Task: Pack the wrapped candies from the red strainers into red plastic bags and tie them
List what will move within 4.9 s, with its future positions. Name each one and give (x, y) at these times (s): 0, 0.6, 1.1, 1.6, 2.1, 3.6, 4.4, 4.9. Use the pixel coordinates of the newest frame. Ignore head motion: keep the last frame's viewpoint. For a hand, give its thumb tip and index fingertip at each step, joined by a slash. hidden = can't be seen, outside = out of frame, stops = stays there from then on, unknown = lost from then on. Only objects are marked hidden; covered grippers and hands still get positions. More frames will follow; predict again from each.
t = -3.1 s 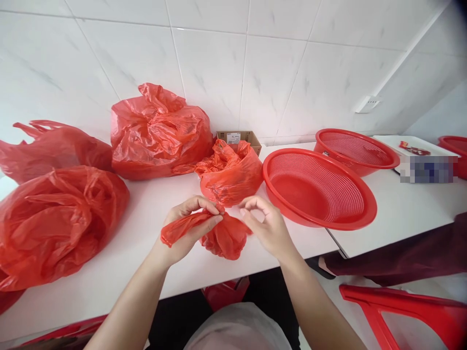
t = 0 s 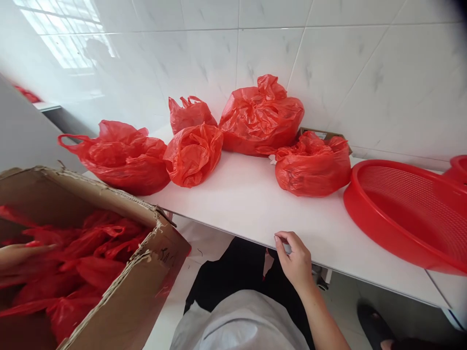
red bag stuffed with spare plastic bags: (312, 166) (312, 166) (311, 169) (311, 175) (320, 172) (261, 157) stops
small red plastic bag: hidden hidden hidden hidden (327, 113) (330, 185) (341, 197) (347, 186)
right hand: (278, 239)/(275, 239) (297, 238)/(292, 241) (327, 154)/(323, 149) (328, 161)/(327, 158) (342, 119)/(332, 124) (448, 187)/(445, 193) (453, 189)/(458, 182) (337, 189)/(323, 187)

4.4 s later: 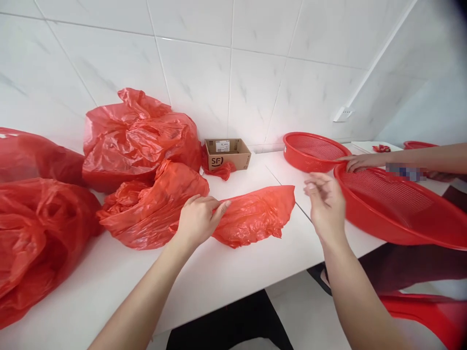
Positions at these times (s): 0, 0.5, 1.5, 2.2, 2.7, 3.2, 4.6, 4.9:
small red plastic bag: (252, 216) (252, 203) (245, 248) (242, 281) (236, 240) (233, 249) (236, 246) (236, 246)
red plastic strainer: (315, 153) (315, 153) (297, 161) (286, 187) stops
handful of red wrapped candies: hidden hidden hidden (279, 206) (286, 191) (232, 229) (235, 232) (235, 232)
left hand: (226, 203)/(220, 218) (225, 207)/(230, 206) (205, 230)/(217, 210) (215, 243)/(225, 226) (209, 224)/(204, 205) (210, 242)/(214, 214) (211, 236)/(212, 210) (211, 236)/(211, 210)
right hand: (310, 184)/(310, 176) (244, 212)/(234, 213) (289, 176)/(290, 165) (281, 215)/(272, 188) (285, 195)/(286, 192) (239, 244)/(228, 222) (249, 192)/(244, 191) (259, 203)/(248, 189)

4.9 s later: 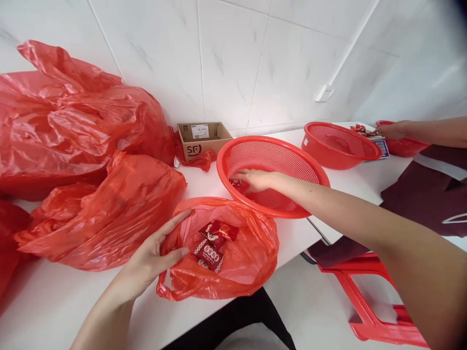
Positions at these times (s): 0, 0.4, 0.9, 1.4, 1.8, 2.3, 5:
small red plastic bag: (220, 250) (221, 252) (222, 251) (217, 256) (219, 259) (223, 255) (207, 247)
red plastic strainer: (272, 176) (272, 176) (272, 176) (273, 181) (275, 186) (295, 160) (295, 160)
small red and white wrapped candy: (236, 182) (263, 201) (243, 194) (249, 213) (249, 213) (250, 192) hidden
right hand: (244, 195)/(232, 180) (271, 214)/(268, 213) (233, 193)/(236, 190) (268, 235)/(256, 216) (255, 242)/(246, 221) (249, 197)/(249, 199) (303, 126)/(296, 112)

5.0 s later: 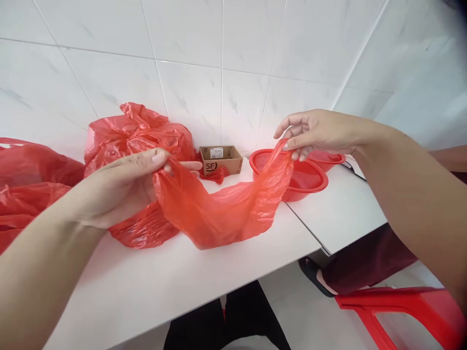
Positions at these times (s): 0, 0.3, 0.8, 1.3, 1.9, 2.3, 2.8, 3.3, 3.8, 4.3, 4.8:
small red plastic bag: (223, 212) (200, 227) (215, 223) (216, 221) (218, 239) (223, 222) (227, 218) (221, 227) (223, 233) (227, 239) (227, 239)
left hand: (167, 152)/(173, 167) (217, 184)/(224, 181) (218, 174)/(207, 194) (208, 209)/(209, 209) (215, 203)/(221, 197) (205, 226)/(216, 214) (212, 195)/(224, 196) (218, 200)/(219, 211) (220, 211)/(223, 212) (225, 215)/(228, 221) (226, 217)/(228, 224)
right hand: (280, 150)/(277, 142) (222, 171)/(218, 161) (220, 180)/(216, 168) (217, 228)/(207, 174) (219, 214)/(215, 215) (239, 183)/(241, 188) (231, 182)/(229, 183) (227, 226)/(229, 203) (227, 230)/(227, 207) (225, 236)/(226, 217) (224, 238)/(224, 221)

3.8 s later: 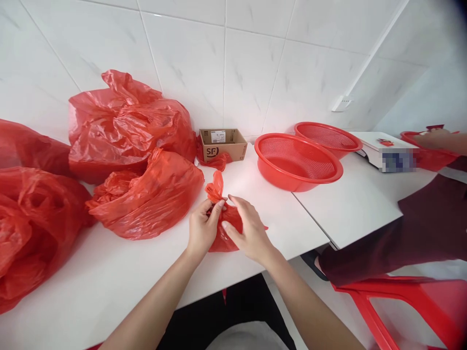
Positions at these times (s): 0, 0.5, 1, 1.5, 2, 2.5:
small red plastic bag: (225, 227) (230, 232) (229, 233) (241, 240) (236, 246) (237, 223)
left hand: (222, 203)/(226, 204) (227, 207)/(231, 212) (229, 209)/(231, 216) (225, 202)/(232, 193) (235, 200)/(230, 211) (232, 225)/(226, 218)
right hand: (229, 224)/(229, 198) (227, 228)/(228, 209) (226, 231)/(226, 213) (247, 190)/(228, 186) (245, 184)/(245, 177) (245, 212)/(239, 195)

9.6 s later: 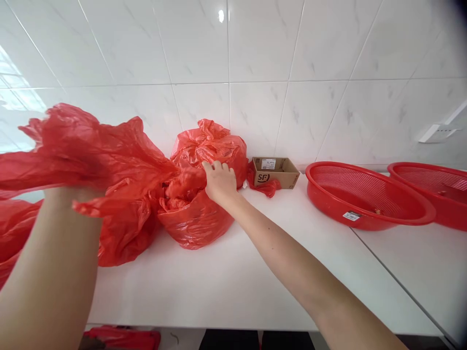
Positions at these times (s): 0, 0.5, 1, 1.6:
red bag stuffed with spare plastic bags: (196, 209) (203, 216) stops
small red plastic bag: hidden (174, 185) (268, 227) (287, 238)
right hand: (212, 180)/(204, 163) (209, 193)/(206, 168) (314, 217)/(312, 200) (326, 247)/(308, 223)

